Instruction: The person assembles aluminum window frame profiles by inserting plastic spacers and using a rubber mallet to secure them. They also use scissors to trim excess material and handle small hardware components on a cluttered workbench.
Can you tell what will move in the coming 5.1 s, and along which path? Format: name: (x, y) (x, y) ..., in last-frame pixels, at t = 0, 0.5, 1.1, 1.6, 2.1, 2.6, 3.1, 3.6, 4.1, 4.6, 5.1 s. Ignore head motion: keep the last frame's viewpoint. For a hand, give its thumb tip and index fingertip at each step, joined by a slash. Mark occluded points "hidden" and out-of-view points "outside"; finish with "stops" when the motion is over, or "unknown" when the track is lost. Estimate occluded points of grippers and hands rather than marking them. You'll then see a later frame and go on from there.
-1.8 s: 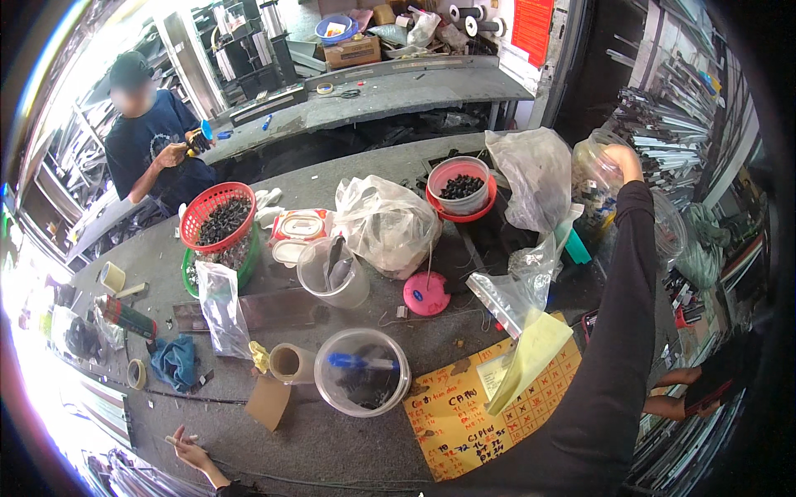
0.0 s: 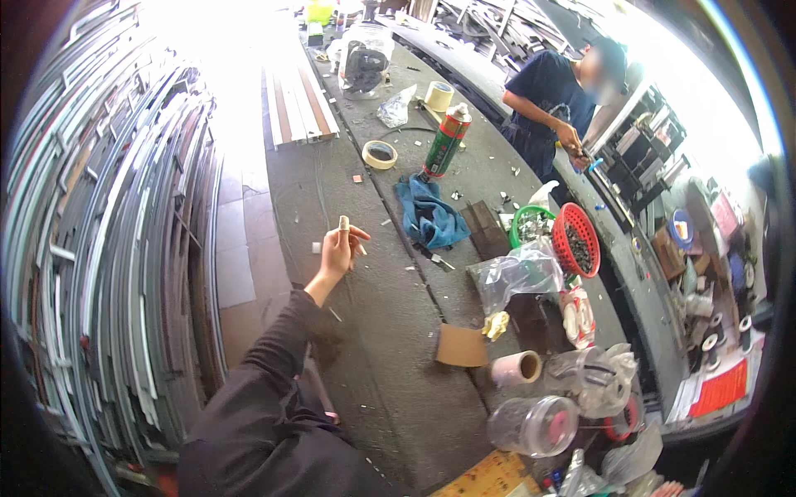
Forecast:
small white plastic and metal hardware pieces: hidden (321, 348) (228, 202) (265, 126) (311, 121) (303, 101) stops
long narrow white aluminum profile: (316, 84) (316, 84) (316, 84) (316, 84) (316, 84) (303, 55) (300, 54) (296, 41) (296, 42) (304, 65) (304, 54)
left hand: (343, 219)/(365, 239) (305, 284)/(316, 294) (227, 198)/(240, 201) (263, 116)/(259, 129) (312, 122)/(315, 121) (313, 52)/(305, 50) (314, 56)/(303, 52) (313, 55)/(303, 53) (315, 56)/(304, 52) (313, 58)/(305, 51) (315, 64)/(315, 56)

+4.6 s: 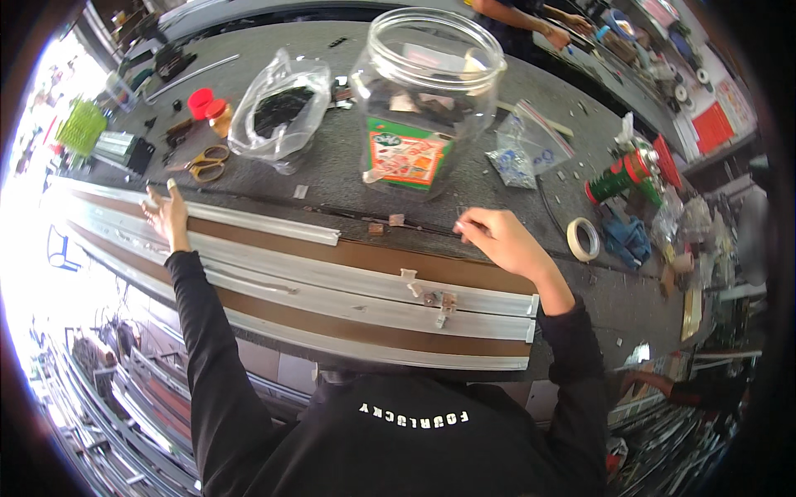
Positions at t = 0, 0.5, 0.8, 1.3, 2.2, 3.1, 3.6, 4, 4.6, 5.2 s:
long narrow white aluminum profile: (162, 291) (162, 291) (162, 291) (162, 291) (162, 291) (162, 291) (162, 291) (162, 291) (162, 291) (180, 300)
left hand: (170, 181)/(145, 188) (194, 186)/(175, 176) (343, 230)/(344, 222) (480, 337)/(514, 317) (494, 353)/(523, 347) (497, 356)/(523, 347) (494, 354)/(524, 346) (493, 354)/(525, 347) (492, 353)/(525, 348) (505, 354)/(527, 349)
right hand: (461, 228)/(460, 231) (522, 367)/(515, 387) (495, 370)/(471, 385) (493, 360)/(475, 363) (491, 361)/(476, 359) (489, 364)/(477, 361) (490, 363)/(476, 361) (489, 364)/(475, 364) (490, 364)/(476, 362) (488, 368)/(477, 377)

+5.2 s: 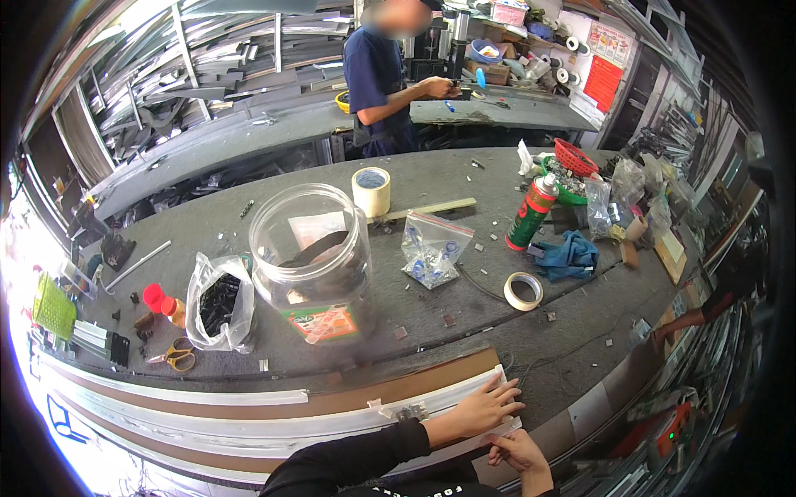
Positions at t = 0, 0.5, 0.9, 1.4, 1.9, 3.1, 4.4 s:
long narrow white aluminum profile: (201, 471) (197, 471) (201, 471) (229, 484) (270, 481) (273, 474) (217, 456)
left hand: (502, 418)/(520, 403) (508, 417)/(525, 402) (514, 420)/(524, 401) (505, 416)/(521, 389) (259, 485)/(253, 493) (252, 469)/(261, 470) (220, 444)/(210, 446)
right hand: (493, 435)/(488, 446) (479, 446)/(473, 451) (438, 463)/(433, 464) (506, 338)/(495, 354) (494, 327)/(471, 322) (447, 430)/(422, 396) (455, 410)/(431, 378)

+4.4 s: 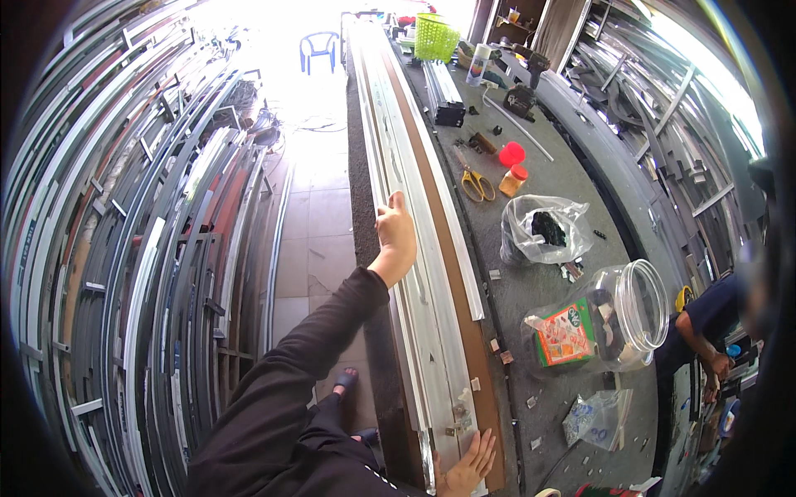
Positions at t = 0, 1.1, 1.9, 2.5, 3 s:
long narrow white aluminum profile: (388, 217) (373, 243) (376, 238) (382, 243) (373, 225)
left hand: (390, 220)/(387, 209) (375, 228)/(355, 230) (391, 241)/(362, 241) (392, 237)/(358, 239) (381, 215)/(356, 224)
right hand: (436, 453)/(479, 431) (433, 443)/(474, 424) (382, 393)/(397, 362) (396, 383)/(404, 365) (383, 379)/(411, 351)

